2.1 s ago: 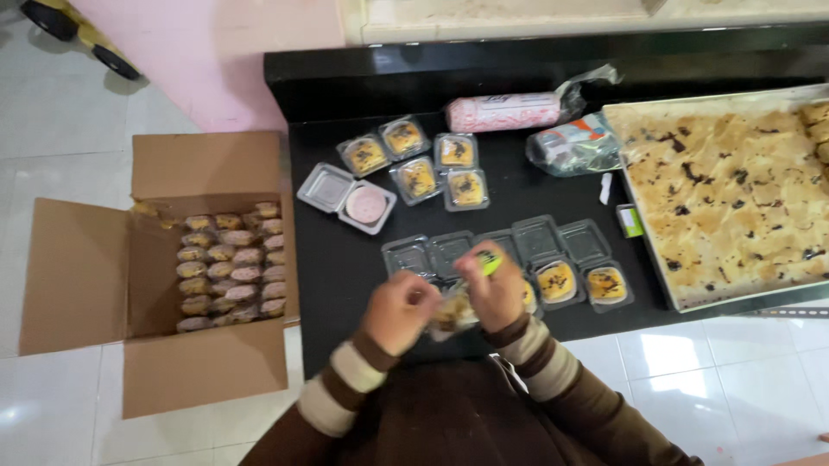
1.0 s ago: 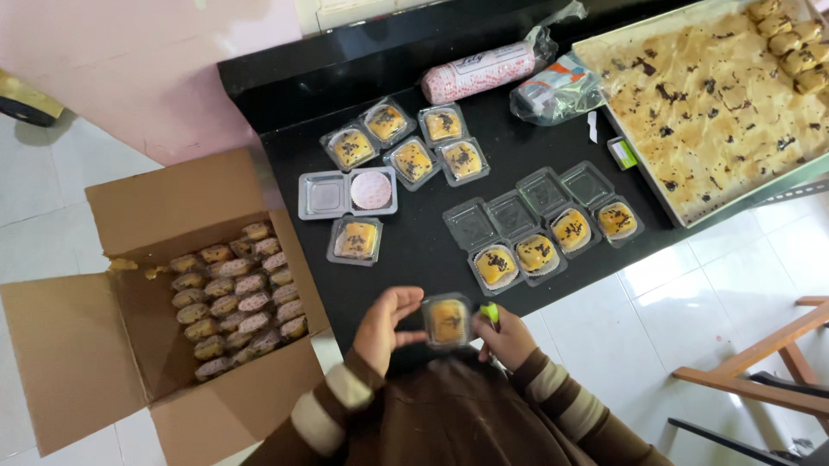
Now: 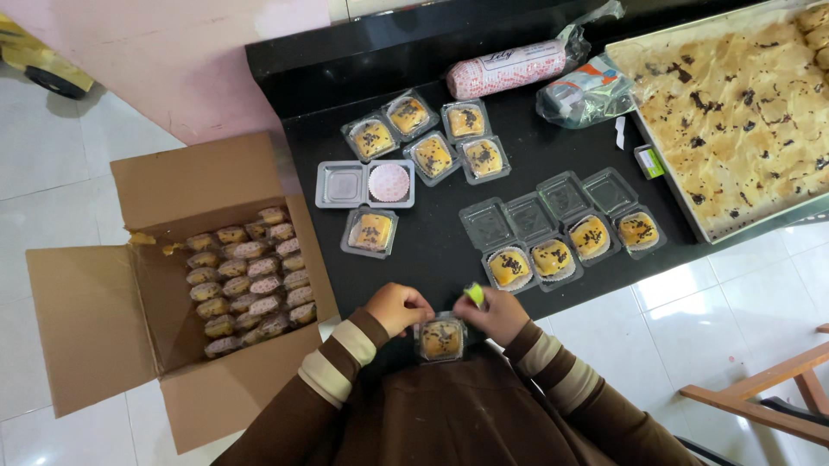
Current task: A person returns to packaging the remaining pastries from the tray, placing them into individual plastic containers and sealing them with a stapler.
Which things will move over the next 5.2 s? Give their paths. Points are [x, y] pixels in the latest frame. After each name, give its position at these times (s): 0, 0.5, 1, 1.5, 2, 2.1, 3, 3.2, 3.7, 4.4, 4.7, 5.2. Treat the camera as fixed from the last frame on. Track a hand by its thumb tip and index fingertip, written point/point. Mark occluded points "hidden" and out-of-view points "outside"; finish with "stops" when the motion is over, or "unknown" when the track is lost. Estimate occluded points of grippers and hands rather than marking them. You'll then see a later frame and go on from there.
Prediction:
green and white stapler: [474, 296] [459, 270] [449, 263] [483, 213] [531, 280] [541, 296] [515, 299] [511, 295] [500, 264] [566, 242] [581, 302] [567, 306]
clear container with pastry: [442, 339] [446, 329] [444, 324] [452, 324] [411, 256] stops
clear container with pastry: [508, 268] [508, 268] [508, 268] [504, 269] [502, 275] [510, 280] [484, 317] [493, 323] [494, 322] [480, 250] [448, 191] [448, 191]
left hand: [433, 315]/[431, 310] [442, 305]/[440, 302] [426, 285]/[418, 283] [446, 351]/[455, 333] [449, 268]/[458, 250] [493, 268]/[510, 242] [467, 293]/[461, 292] [473, 303]/[469, 301] [477, 303]/[472, 300] [454, 241]/[449, 247] [492, 237]/[490, 223] [518, 242]/[505, 233]
right hand: [455, 307]/[462, 302] [441, 261]/[453, 278] [430, 257]/[444, 259] [493, 217]/[481, 204] [521, 277]/[515, 270] [534, 298]/[528, 289] [496, 298]/[497, 292] [496, 297]/[497, 291] [479, 252]/[485, 263] [549, 221]/[548, 230] [555, 293]/[557, 297] [547, 298]/[546, 298]

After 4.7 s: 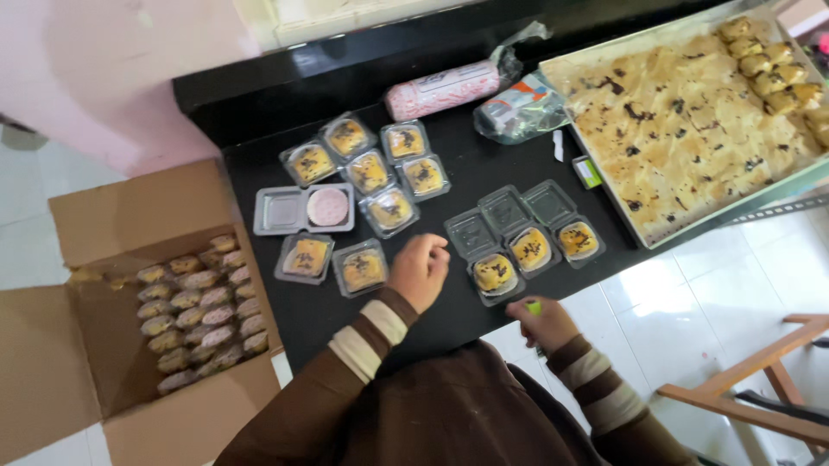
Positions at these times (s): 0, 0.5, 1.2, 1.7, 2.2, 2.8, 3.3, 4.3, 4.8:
green and white stapler: [534, 311] [521, 315] [499, 296] [487, 293] [484, 297] [510, 325] [471, 265] [476, 278] [521, 314]
clear container with pastry: [494, 274] [491, 286] [454, 305] [452, 320] [446, 324] [446, 322] [454, 319] [408, 249] [408, 249]
clear container with pastry: [531, 250] [531, 250] [531, 250] [531, 250] [531, 250] [531, 250] [531, 250] [513, 247] [483, 280]
left hand: [439, 252]/[438, 238] [466, 256]/[455, 247] [456, 314]/[436, 278] [443, 296]/[441, 291] [433, 299]/[432, 293] [434, 298]/[430, 305] [451, 299]/[447, 296] [433, 277]/[438, 266] [458, 248]/[458, 242]
right hand: [508, 303]/[512, 307] [502, 308]/[501, 309] [474, 293]/[473, 291] [469, 305]/[468, 301] [464, 304]/[465, 298] [497, 298]/[490, 311] [453, 254]/[460, 276] [485, 269]/[485, 268] [497, 311]/[502, 300]

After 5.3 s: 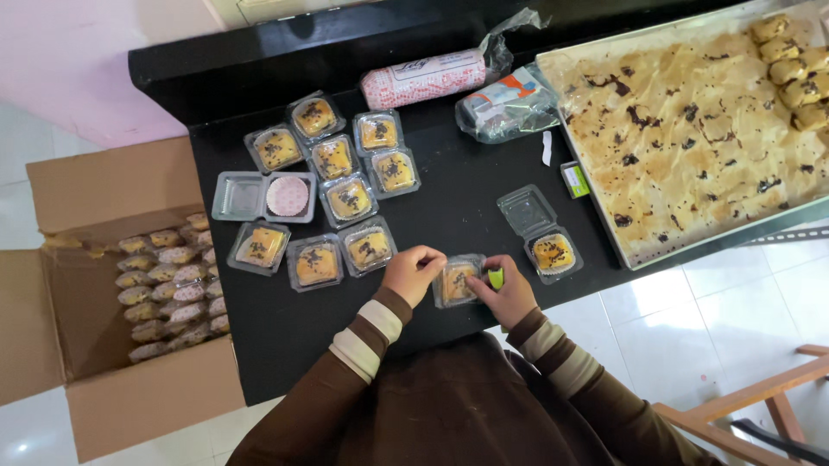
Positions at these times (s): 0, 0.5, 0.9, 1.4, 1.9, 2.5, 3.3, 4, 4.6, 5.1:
green and white stapler: [495, 278] [496, 289] [486, 284] [515, 263] [467, 244] [502, 232] [541, 280] [527, 296] [517, 249] [506, 239]
clear container with pastry: [459, 281] [456, 317] [452, 317] [464, 307] [462, 302] [441, 219] stops
clear container with pastry: [552, 254] [552, 254] [552, 254] [552, 254] [552, 254] [543, 245] [507, 271] [496, 315] [499, 307] [493, 305]
left hand: [446, 262]/[444, 256] [444, 292]/[440, 291] [445, 297]/[442, 293] [455, 286]/[452, 286] [456, 278]/[453, 278] [425, 270]/[414, 268] [500, 243]/[497, 237] [483, 291]/[480, 291] [494, 288]/[487, 286] [478, 283]/[473, 284]
right hand: [466, 283]/[485, 267] [470, 293]/[470, 287] [467, 287]/[466, 284] [509, 233]/[491, 264] [449, 236]/[462, 249] [502, 241]/[514, 230] [519, 272]/[529, 268] [503, 310]/[505, 289] [502, 239]/[505, 256] [491, 227]/[494, 234]

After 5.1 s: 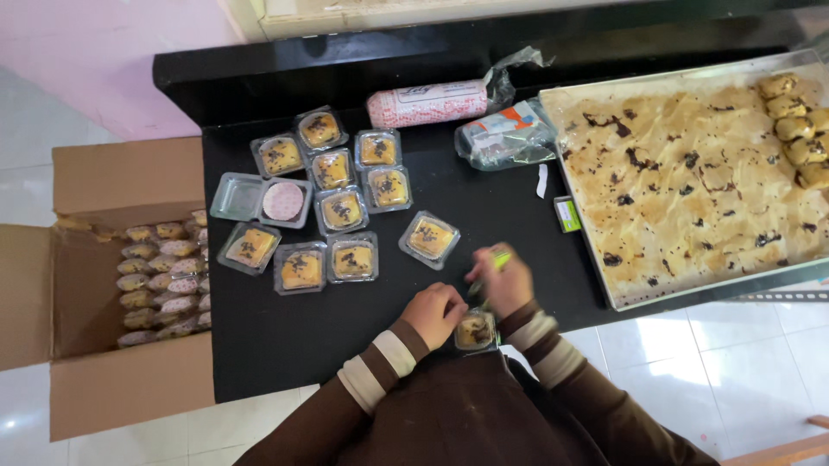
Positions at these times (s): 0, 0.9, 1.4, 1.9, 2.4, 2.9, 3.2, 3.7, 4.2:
green and white stapler: [494, 265] [542, 255] [542, 255] [542, 255] [542, 255] [542, 255] [542, 255] [540, 249] [517, 181]
clear container with pastry: [250, 247] [256, 244] [290, 220] [280, 216] [269, 212] [266, 202] [264, 197] [261, 186] [261, 186]
clear container with pastry: [301, 268] [301, 268] [304, 271] [301, 258] [304, 218] stops
clear container with pastry: [341, 211] [341, 211] [341, 211] [341, 211] [346, 195] stops
clear container with pastry: [352, 258] [352, 258] [357, 257] [356, 257] [379, 236] [406, 236] [402, 218] [394, 213] [394, 213]
clear container with pastry: [429, 239] [429, 239] [429, 239] [429, 239] [429, 239] [467, 232] [459, 203] [450, 194] [450, 194]
clear container with pastry: [474, 330] [450, 174] [450, 174] [450, 174] [450, 174] [450, 174] [447, 157] [439, 147] [439, 147]
clear container with pastry: [332, 170] [332, 170] [332, 170] [334, 167] [306, 167] stops
clear container with pastry: [377, 149] [377, 149] [377, 149] [377, 149] [370, 148] [359, 151] stops
clear container with pastry: [387, 188] [387, 188] [387, 188] [387, 188] [395, 186] [414, 187] [412, 175] [398, 169] [398, 169]
stack of empty clear containers: [260, 199] [260, 199] [261, 172] [264, 176] [225, 163] [246, 190] [255, 182] [251, 247] [392, 311]
round pink paper liners: [282, 201] [282, 201] [290, 171] [298, 175] [257, 172] [269, 201] [277, 192] [266, 261] [407, 330]
left hand: [463, 307]/[458, 307] [285, 242]/[235, 202] [307, 228]/[285, 190] [309, 200]/[294, 190] [258, 192]/[256, 185] [279, 217]/[271, 217] [286, 208]/[281, 209] [277, 277]/[265, 256] [392, 347]/[397, 349]
right hand: [481, 252]/[483, 259] [438, 292]/[443, 247] [309, 315]/[280, 297] [290, 300]/[270, 286] [301, 252]/[285, 240] [371, 266]/[417, 225] [391, 238]/[420, 203] [535, 266]/[555, 241] [463, 262]/[469, 235]

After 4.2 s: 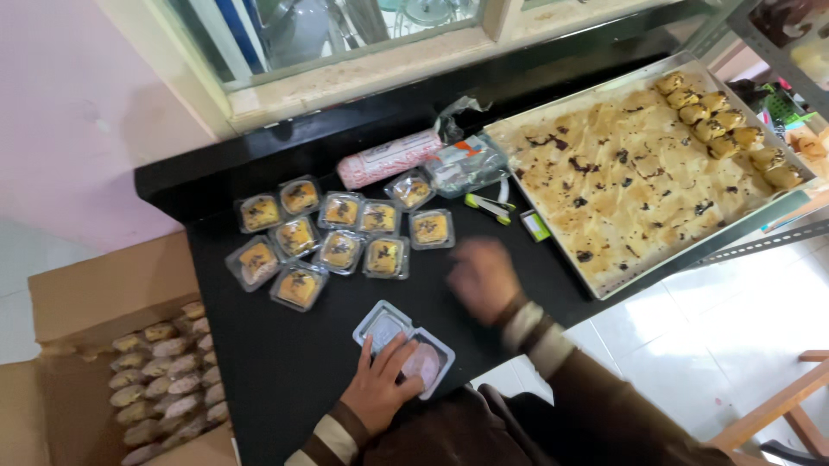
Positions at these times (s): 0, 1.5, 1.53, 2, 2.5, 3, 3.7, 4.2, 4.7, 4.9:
stack of empty clear containers: [403, 349] [412, 332] [415, 332] [472, 338] [480, 340] [432, 336] [456, 342] [457, 353] [390, 365] [394, 366]
round pink paper liners: [421, 364] [469, 221] stops
left hand: [410, 385]/[415, 386] [414, 333]/[404, 326] [413, 332]/[405, 325] [506, 391]/[456, 310] [507, 369]/[455, 296] [440, 325]/[406, 301] [470, 348]/[429, 298] [476, 363]/[429, 306] [400, 349]/[364, 324] [400, 350]/[367, 324]
right hand: [455, 287]/[454, 262] [448, 351]/[444, 329] [448, 391]/[442, 365] [493, 343]/[486, 330] [492, 326]/[491, 337] [524, 273]/[526, 285] [454, 325]/[451, 317] [465, 336]/[462, 336] [450, 285]/[461, 285] [433, 286]/[443, 282]

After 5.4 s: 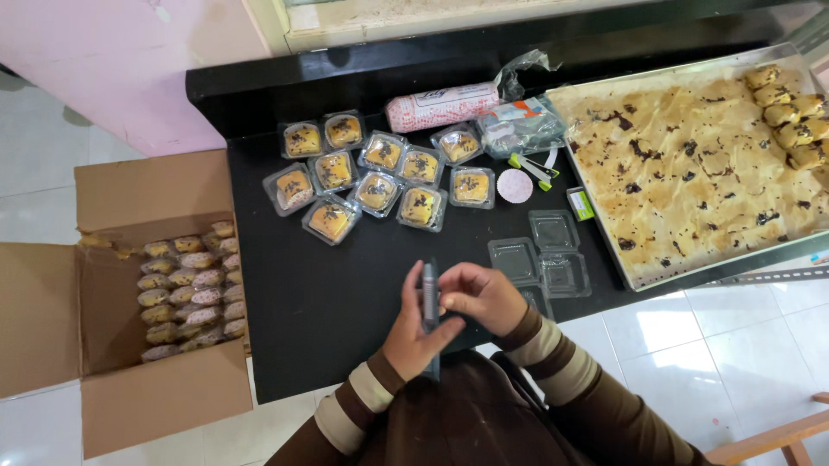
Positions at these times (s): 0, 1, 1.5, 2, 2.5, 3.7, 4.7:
stack of empty clear containers: [430, 318] [418, 320] [402, 317] [381, 318] [355, 319] [343, 329] [322, 322]
empty clear clamshell container: hidden hidden hidden hidden [454, 291] [436, 269] [436, 269]
left hand: [462, 324]/[419, 264] [435, 312]/[408, 257] [423, 313]/[399, 255] [398, 312]/[381, 259] [361, 301]/[347, 267] [352, 334]/[360, 271] [330, 303]/[314, 268]
right hand: [435, 295]/[437, 282] [424, 290]/[421, 290] [406, 292]/[406, 288] [390, 298]/[389, 299] [450, 267]/[456, 275] [361, 314]/[364, 313] [381, 270]/[396, 269]

